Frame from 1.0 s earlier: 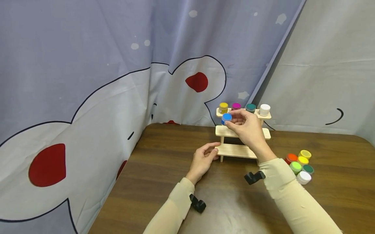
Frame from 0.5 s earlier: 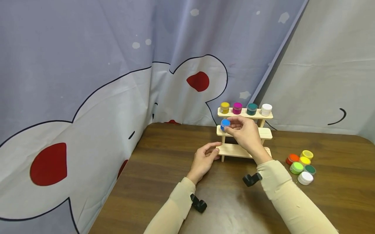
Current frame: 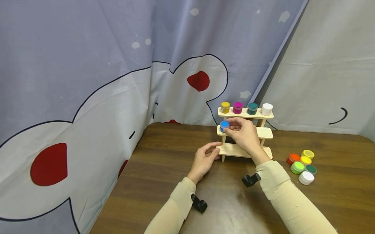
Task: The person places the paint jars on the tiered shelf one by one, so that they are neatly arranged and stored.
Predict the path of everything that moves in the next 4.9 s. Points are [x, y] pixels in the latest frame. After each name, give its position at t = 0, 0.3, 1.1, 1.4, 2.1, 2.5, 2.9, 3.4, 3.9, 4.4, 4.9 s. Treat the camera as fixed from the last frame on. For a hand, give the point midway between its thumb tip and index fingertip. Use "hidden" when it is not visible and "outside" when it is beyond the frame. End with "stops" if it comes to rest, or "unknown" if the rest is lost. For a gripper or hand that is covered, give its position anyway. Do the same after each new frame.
right hand: [223, 125] [222, 125] [223, 126] [223, 125] [226, 122] [240, 111] [269, 100] [303, 97] [326, 109] [325, 132] [317, 147]

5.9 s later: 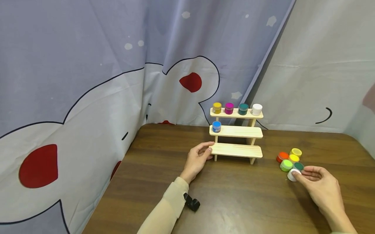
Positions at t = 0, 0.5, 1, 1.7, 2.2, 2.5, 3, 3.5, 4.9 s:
white paint jar: [294, 175] [295, 175] [295, 175] [295, 175] [295, 175] [295, 176] [297, 172] [293, 150] [243, 123]
right hand: [295, 169] [292, 171] [291, 172] [291, 172] [291, 172] [292, 172] [292, 168] [288, 147] [240, 121]

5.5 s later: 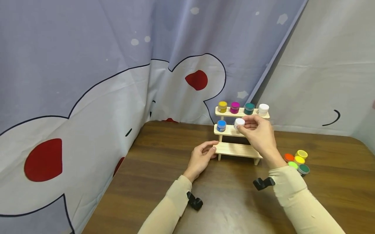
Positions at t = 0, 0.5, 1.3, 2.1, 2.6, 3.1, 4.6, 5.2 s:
right hand: [237, 123] [232, 125] [231, 125] [231, 126] [232, 126] [233, 126] [301, 105] [323, 117]

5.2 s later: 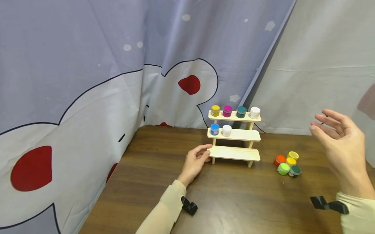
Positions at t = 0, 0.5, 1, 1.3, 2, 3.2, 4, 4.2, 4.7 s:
right hand: [311, 119] [310, 134] [303, 149] [300, 154] [292, 166] [289, 168] [289, 168] [289, 168] [291, 164]

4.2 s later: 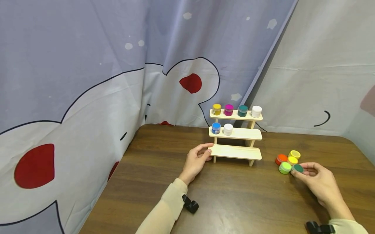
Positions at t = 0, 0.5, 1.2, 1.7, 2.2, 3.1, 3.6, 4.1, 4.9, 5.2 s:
dark green paint jar: [297, 170] [299, 166] [297, 151] [284, 131] [265, 122] [248, 126] [243, 129] stops
right hand: [291, 167] [293, 163] [291, 150] [278, 130] [262, 121] [246, 124] [241, 127] stops

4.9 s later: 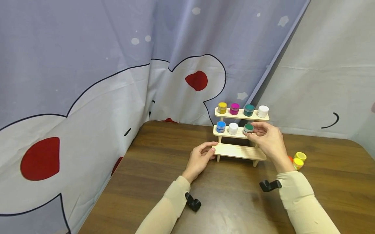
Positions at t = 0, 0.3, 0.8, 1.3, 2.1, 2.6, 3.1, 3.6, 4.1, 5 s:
right hand: [244, 129] [244, 129] [251, 127] [275, 119] [302, 133] [298, 150] [291, 159] [288, 163] [286, 166] [286, 166]

